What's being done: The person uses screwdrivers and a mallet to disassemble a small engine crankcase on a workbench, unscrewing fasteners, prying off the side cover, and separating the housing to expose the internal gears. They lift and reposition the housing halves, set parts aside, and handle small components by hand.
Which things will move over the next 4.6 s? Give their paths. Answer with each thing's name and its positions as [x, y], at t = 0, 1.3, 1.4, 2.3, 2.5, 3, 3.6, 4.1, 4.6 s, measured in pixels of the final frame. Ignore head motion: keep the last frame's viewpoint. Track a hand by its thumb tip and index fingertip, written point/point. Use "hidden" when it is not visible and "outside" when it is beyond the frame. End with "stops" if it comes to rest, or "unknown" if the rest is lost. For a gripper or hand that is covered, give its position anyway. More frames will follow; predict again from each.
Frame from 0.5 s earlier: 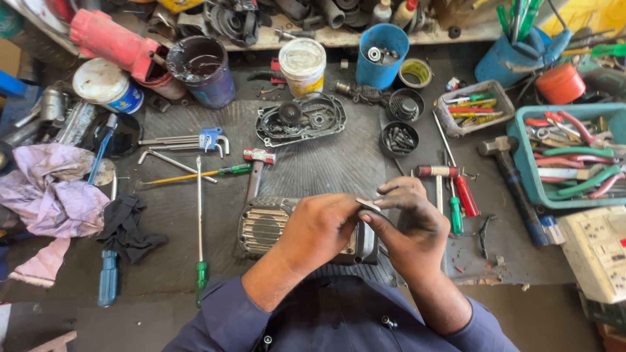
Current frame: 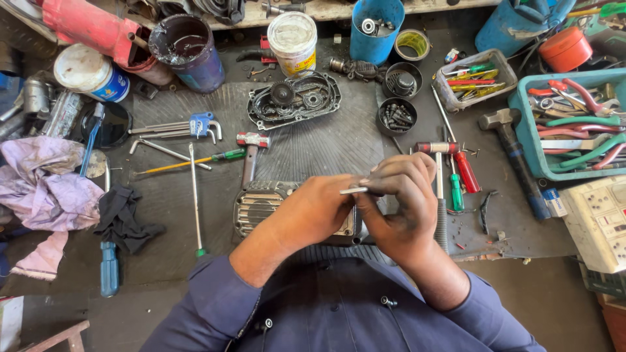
small flat metal lever part: [354, 191] hidden hidden [381, 182] [376, 191] [367, 184] [361, 199] [383, 195] [363, 183]
left hand: [354, 203]/[368, 191] [375, 195]/[372, 189] [371, 198]/[376, 184] [367, 193]/[363, 191] [359, 202]/[361, 196] [359, 201]/[361, 187] [359, 204]/[362, 192] [360, 203]/[355, 197] [366, 199]/[378, 173]
right hand: [350, 191]/[369, 184] [377, 194]/[379, 186] [375, 212]/[367, 198] [404, 184]/[384, 170] [397, 174]/[367, 202] [362, 195]/[365, 182] [348, 222]/[357, 200] [383, 179]/[377, 159] [368, 187]/[379, 176]

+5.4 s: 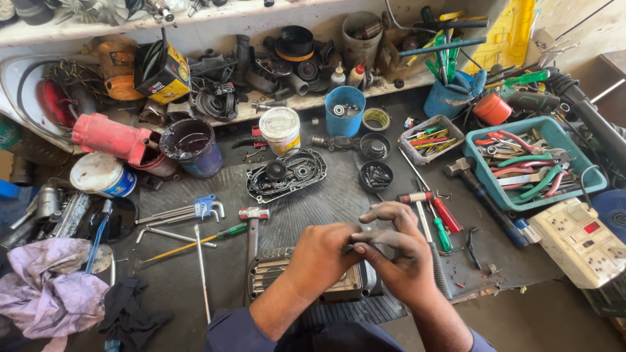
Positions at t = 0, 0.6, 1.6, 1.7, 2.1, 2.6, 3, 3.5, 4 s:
small flat metal lever part: [349, 246] [364, 230] [347, 221] [347, 221] [346, 220] [354, 219] [343, 249] [356, 225] [351, 248]
left hand: [365, 251]/[359, 240] [367, 249]/[361, 236] [359, 242]/[363, 230] [356, 241]/[364, 226] [359, 240]/[363, 228] [357, 243]/[369, 224] [366, 253]/[344, 244] [362, 254]/[361, 243] [355, 256]/[358, 241]
right hand: [359, 248]/[357, 230] [383, 255]/[389, 220] unknown

